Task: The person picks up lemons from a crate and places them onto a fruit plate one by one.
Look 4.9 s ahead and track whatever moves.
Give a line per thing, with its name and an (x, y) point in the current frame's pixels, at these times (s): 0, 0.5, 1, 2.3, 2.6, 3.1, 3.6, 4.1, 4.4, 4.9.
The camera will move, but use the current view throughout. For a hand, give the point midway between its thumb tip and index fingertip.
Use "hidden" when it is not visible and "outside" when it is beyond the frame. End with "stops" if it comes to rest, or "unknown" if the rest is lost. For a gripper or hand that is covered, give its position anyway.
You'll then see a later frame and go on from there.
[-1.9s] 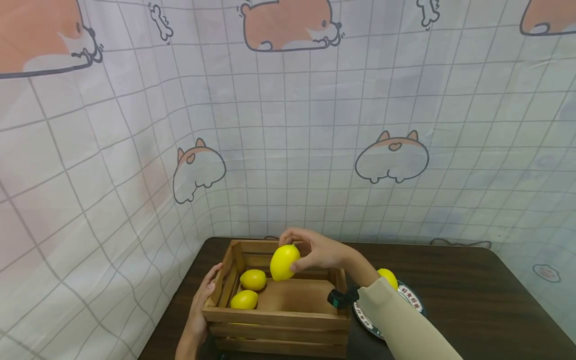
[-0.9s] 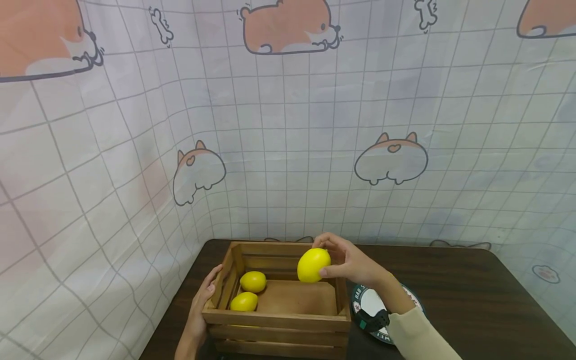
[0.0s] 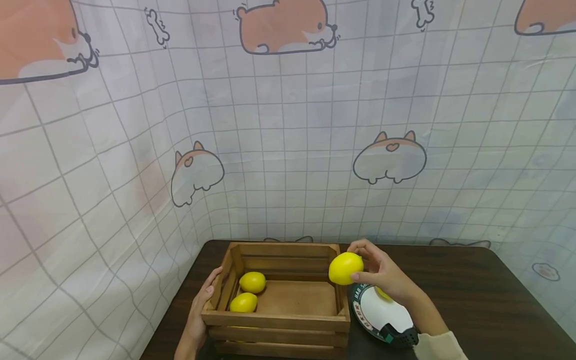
yellow lemon: (346, 269) (362, 274) (378, 281) (415, 281) (417, 284) (418, 289) (419, 291) (415, 294) (411, 296) (409, 295)
right hand: (347, 261) (363, 266) (379, 273) (414, 272) (414, 274) (414, 279) (415, 282) (412, 283) (406, 286) (405, 285)

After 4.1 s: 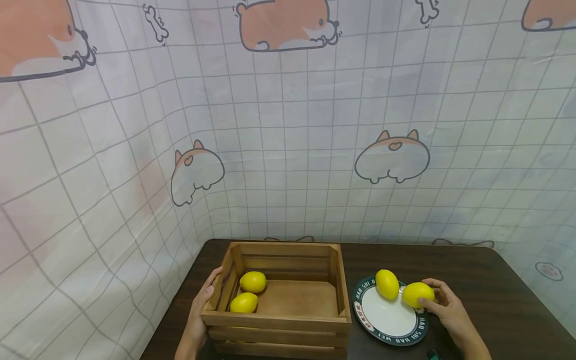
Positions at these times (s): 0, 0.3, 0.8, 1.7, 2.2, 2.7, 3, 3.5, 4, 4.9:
right hand: (414, 284) (408, 286) (407, 285) (409, 283) (413, 277) (403, 268) (387, 268) (364, 271) (338, 271) (291, 251)

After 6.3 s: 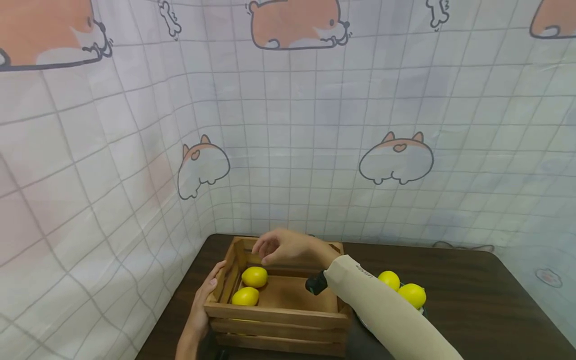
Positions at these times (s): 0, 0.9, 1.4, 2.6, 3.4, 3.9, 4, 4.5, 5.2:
right hand: (259, 256) (248, 289) (242, 295) (248, 306) stops

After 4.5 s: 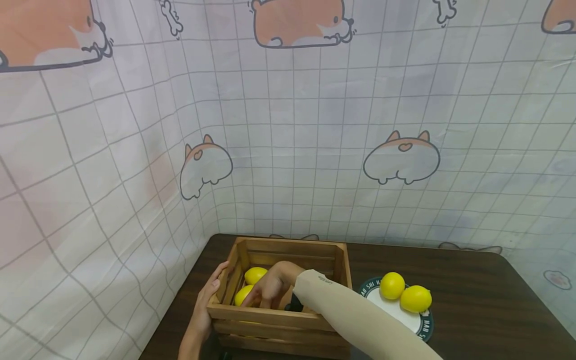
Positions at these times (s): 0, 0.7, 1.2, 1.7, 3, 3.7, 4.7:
yellow lemon: hidden hidden hidden (256, 306) (246, 272) (244, 273) (259, 250)
right hand: (252, 310) (254, 309) (255, 310) (254, 306) (248, 268) (243, 268) (258, 244)

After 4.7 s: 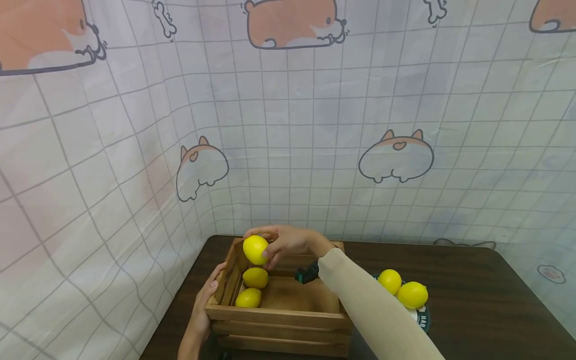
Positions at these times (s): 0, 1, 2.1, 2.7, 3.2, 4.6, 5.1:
yellow lemon: (256, 250) (281, 244) (305, 246) (319, 246) (338, 245) (373, 265) (376, 281)
right hand: (255, 244) (278, 238) (302, 240) (316, 240) (335, 240) (370, 259) (374, 274)

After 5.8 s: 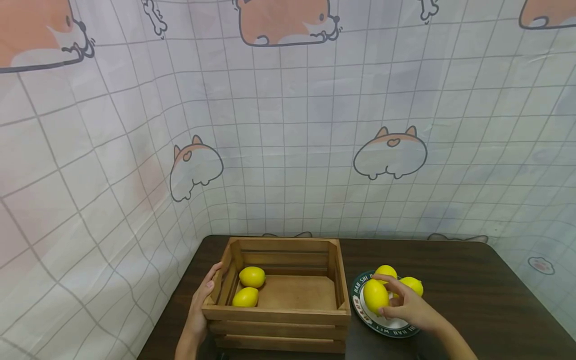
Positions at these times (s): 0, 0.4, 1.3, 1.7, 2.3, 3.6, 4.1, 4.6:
right hand: (372, 289) (370, 293) (372, 291) (377, 290) (375, 277) (297, 226) (269, 230) (253, 249)

